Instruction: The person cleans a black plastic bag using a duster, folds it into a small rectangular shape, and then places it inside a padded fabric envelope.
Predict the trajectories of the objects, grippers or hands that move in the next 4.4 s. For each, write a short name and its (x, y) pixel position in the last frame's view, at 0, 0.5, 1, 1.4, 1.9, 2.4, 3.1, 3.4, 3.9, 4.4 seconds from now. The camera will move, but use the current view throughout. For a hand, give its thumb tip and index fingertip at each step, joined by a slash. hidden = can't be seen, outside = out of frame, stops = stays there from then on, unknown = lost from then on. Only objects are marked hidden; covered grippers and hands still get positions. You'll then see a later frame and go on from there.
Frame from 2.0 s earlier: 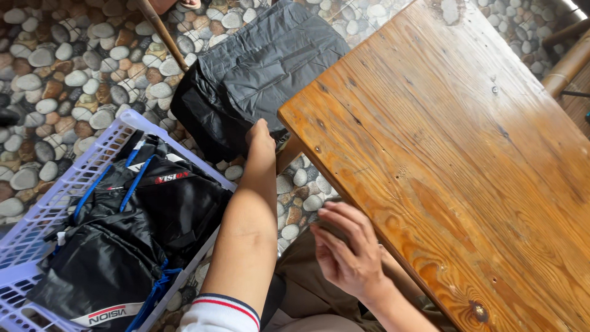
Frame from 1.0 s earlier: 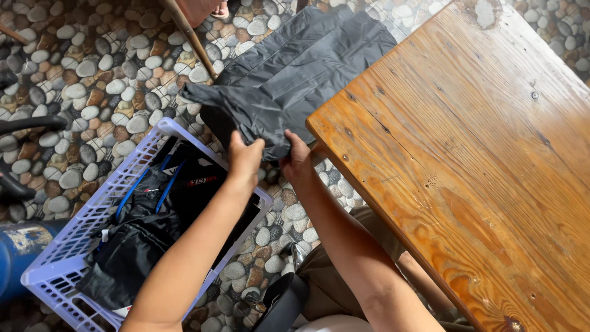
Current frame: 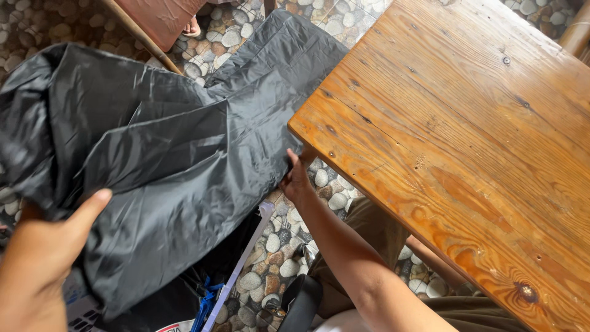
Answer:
black plastic bag: (166, 157) (143, 130) (408, 136) outside outside stops
right hand: (282, 151)/(277, 152) (247, 115)/(244, 104) (571, 237)/(572, 237) outside outside outside outside outside (589, 307)/outside outside

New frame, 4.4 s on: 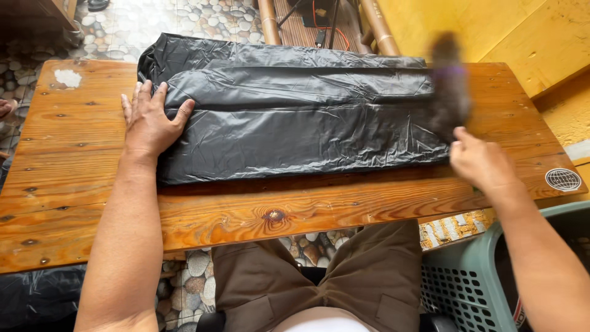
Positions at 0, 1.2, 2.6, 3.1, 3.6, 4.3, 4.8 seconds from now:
feather duster with green handle: (450, 111) (510, 93) (514, 94) (514, 94) (514, 94) (496, 86) (224, 126)
left hand: (193, 104)/(166, 86) (186, 107)/(156, 85) (213, 92)/(212, 100) (215, 150)/(226, 127) (249, 181)/(229, 134) (248, 184)/(219, 141) (241, 181)/(221, 147)
right hand: (456, 147)/(451, 132) (514, 140)/(534, 126) (388, 90)/(394, 73) (422, 144)/(404, 118) (464, 125)/(465, 112) (495, 133)/(512, 115) (303, 201)/(285, 164)

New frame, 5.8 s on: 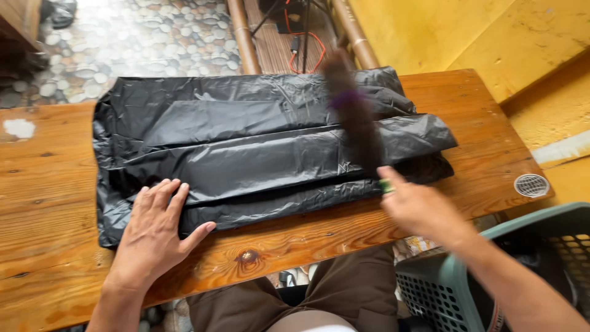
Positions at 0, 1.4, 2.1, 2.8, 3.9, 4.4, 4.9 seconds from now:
feather duster with green handle: (360, 136) (471, 116) (458, 106) stops
left hand: (211, 225)/(185, 183) (157, 212)/(160, 173) (145, 171)/(149, 159) (167, 207)/(170, 182) (174, 122)/(166, 93) (201, 142)/(194, 119) (194, 147)/(178, 122)
right hand: (391, 194)/(383, 167) (461, 159)/(478, 107) (442, 104)/(444, 99) (326, 120)/(304, 95) (335, 112)/(328, 85) (332, 118)/(326, 100) (375, 109)/(378, 95)

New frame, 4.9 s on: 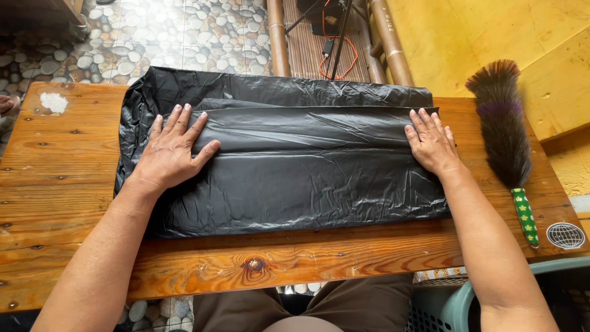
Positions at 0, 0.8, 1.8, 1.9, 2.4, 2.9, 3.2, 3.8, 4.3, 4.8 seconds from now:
black plastic bag: (290, 155) (295, 169) (290, 162) (294, 157) (295, 132) (294, 135) (290, 140) (300, 145) stops
left hand: (217, 146)/(205, 118) (210, 168)/(219, 163) (48, 247)/(142, 186) (121, 215)/(133, 185) (150, 133)/(133, 155) (147, 123)/(137, 149) (154, 128)/(125, 132) (259, 132)/(246, 106) (178, 134)/(160, 108) (176, 131)/(160, 108)
right hand: (406, 128)/(411, 114) (376, 243)/(347, 204) (384, 164)/(382, 151) (381, 154)/(379, 149) (426, 108)/(454, 108) (443, 106)/(445, 111) (435, 120)/(444, 113) (333, 130)/(338, 110) (405, 127)/(413, 113) (491, 151)/(517, 140)

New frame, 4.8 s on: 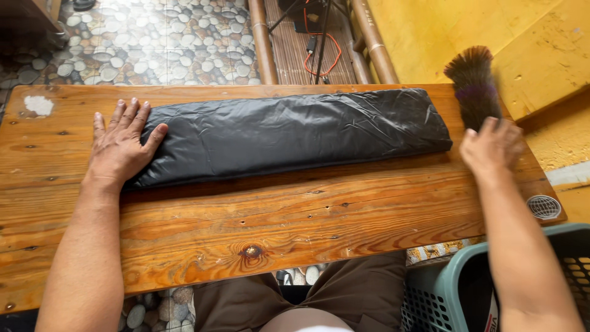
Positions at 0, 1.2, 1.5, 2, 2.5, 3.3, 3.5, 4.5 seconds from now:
black plastic bag: (290, 134) (290, 134) (290, 134) (290, 134) (290, 134) (292, 136) (292, 144) (306, 108)
feather duster with green handle: (484, 120) (279, 162) (453, 159) (326, 150) (490, 127) (496, 128) stops
left hand: (164, 126)/(147, 105) (145, 125)/(142, 107) (146, 125)/(145, 109) (151, 126)/(145, 109) (152, 127)/(140, 106) (187, 127)/(168, 109) (189, 139)/(164, 134) (155, 131)/(165, 121)
right hand: (470, 132)/(492, 120) (342, 223)/(335, 191) (444, 200)/(455, 178) (362, 212)/(350, 179) (501, 168)/(506, 162) (413, 101)/(433, 104) (413, 107)/(417, 112) (458, 109)/(458, 106)

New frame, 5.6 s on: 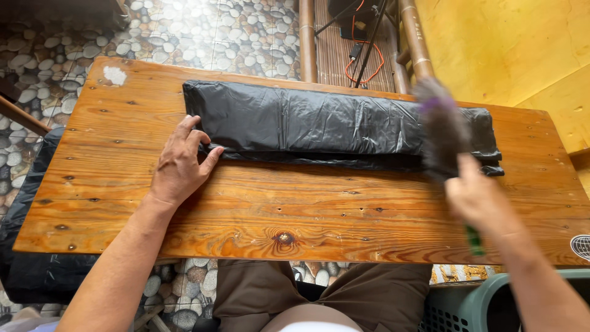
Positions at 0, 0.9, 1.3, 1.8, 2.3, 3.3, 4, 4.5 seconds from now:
black plastic bag: (339, 127) (339, 127) (339, 127) (339, 127) (339, 127) (339, 127) (339, 127) (350, 144)
feather duster with green handle: (447, 152) (342, 165) (343, 182) (490, 164) (535, 143) (548, 154) stops
left hand: (219, 150)/(206, 143) (214, 151)/(212, 135) (215, 152)/(222, 134) (276, 164)/(279, 132) (374, 178)/(383, 155) (377, 168)/(376, 141) (216, 105)/(182, 85) (216, 113)/(205, 117)
right hand: (456, 183)/(459, 164) (375, 216)/(366, 184) (375, 234)/(366, 200) (475, 196)/(487, 178) (523, 172)/(537, 159) (400, 135)/(411, 114) (430, 136)/(443, 114) (471, 145)/(474, 147)

